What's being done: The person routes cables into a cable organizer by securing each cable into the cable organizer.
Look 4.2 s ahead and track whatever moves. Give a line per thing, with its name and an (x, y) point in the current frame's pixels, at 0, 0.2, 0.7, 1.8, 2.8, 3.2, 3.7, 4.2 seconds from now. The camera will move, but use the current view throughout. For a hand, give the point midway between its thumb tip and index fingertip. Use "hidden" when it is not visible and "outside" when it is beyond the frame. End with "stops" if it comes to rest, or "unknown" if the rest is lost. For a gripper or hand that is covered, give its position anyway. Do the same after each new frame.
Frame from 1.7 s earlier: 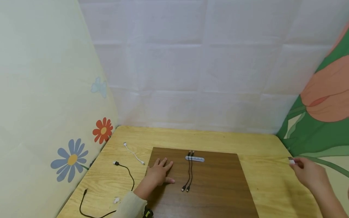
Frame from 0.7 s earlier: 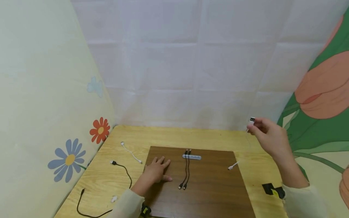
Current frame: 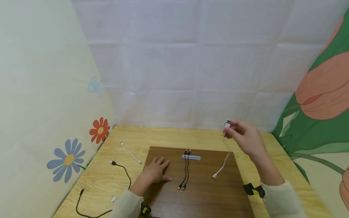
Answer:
long white USB cable: (228, 151) (223, 153) (213, 154) (204, 154) (198, 166) (196, 170) (193, 173) (191, 175)
left hand: (171, 172) (171, 172) (178, 162) (205, 169) (200, 182) (197, 186) (192, 190) (189, 195)
right hand: (227, 129) (222, 130) (211, 130) (202, 128) (202, 136) (198, 142) (196, 148) (193, 152)

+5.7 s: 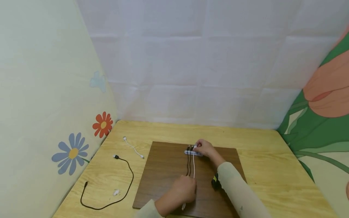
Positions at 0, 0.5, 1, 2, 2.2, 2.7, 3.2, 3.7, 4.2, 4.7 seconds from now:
short white USB cable: (134, 148) (134, 148) (134, 148) (134, 148) (134, 148) (134, 148) (134, 149) (133, 148) (133, 143) (135, 140)
left hand: (194, 193) (194, 192) (193, 191) (154, 159) (148, 154) (136, 150) (136, 153) (135, 153) (134, 149) (135, 142)
right hand: (197, 149) (197, 148) (199, 146) (216, 163) stops

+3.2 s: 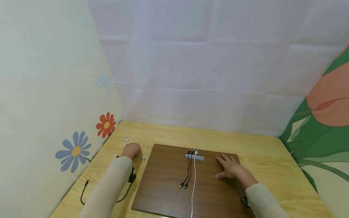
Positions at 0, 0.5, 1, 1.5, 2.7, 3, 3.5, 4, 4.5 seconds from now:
short white USB cable: (135, 149) (135, 148) (135, 143) (137, 140) (161, 144) (168, 146) (179, 145) (189, 146) (193, 156)
left hand: (137, 154) (136, 154) (135, 150) (136, 143) (162, 147) (168, 148) (180, 150) (189, 152) (193, 166)

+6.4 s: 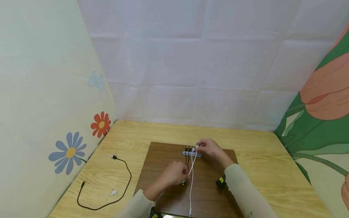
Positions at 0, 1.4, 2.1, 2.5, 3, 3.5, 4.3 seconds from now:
left hand: (190, 180) (192, 180) (193, 180) (196, 181) (199, 182) stops

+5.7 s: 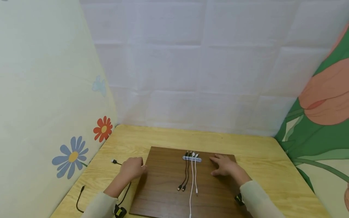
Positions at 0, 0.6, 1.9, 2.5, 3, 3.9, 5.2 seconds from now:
long black USB cable: (124, 198) (124, 198) (125, 197) (124, 197) (123, 197) (117, 200) (142, 178)
left hand: (143, 169) (123, 171) (116, 167) (116, 167) (117, 163) (129, 152) (169, 143)

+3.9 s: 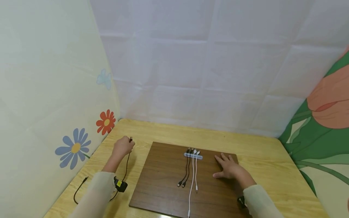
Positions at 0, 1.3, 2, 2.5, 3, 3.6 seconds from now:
long black USB cable: (117, 193) (143, 173) (143, 177) (155, 163) (172, 147) (179, 143)
left hand: (131, 146) (170, 139) (185, 144) (181, 150) (164, 158) (150, 151)

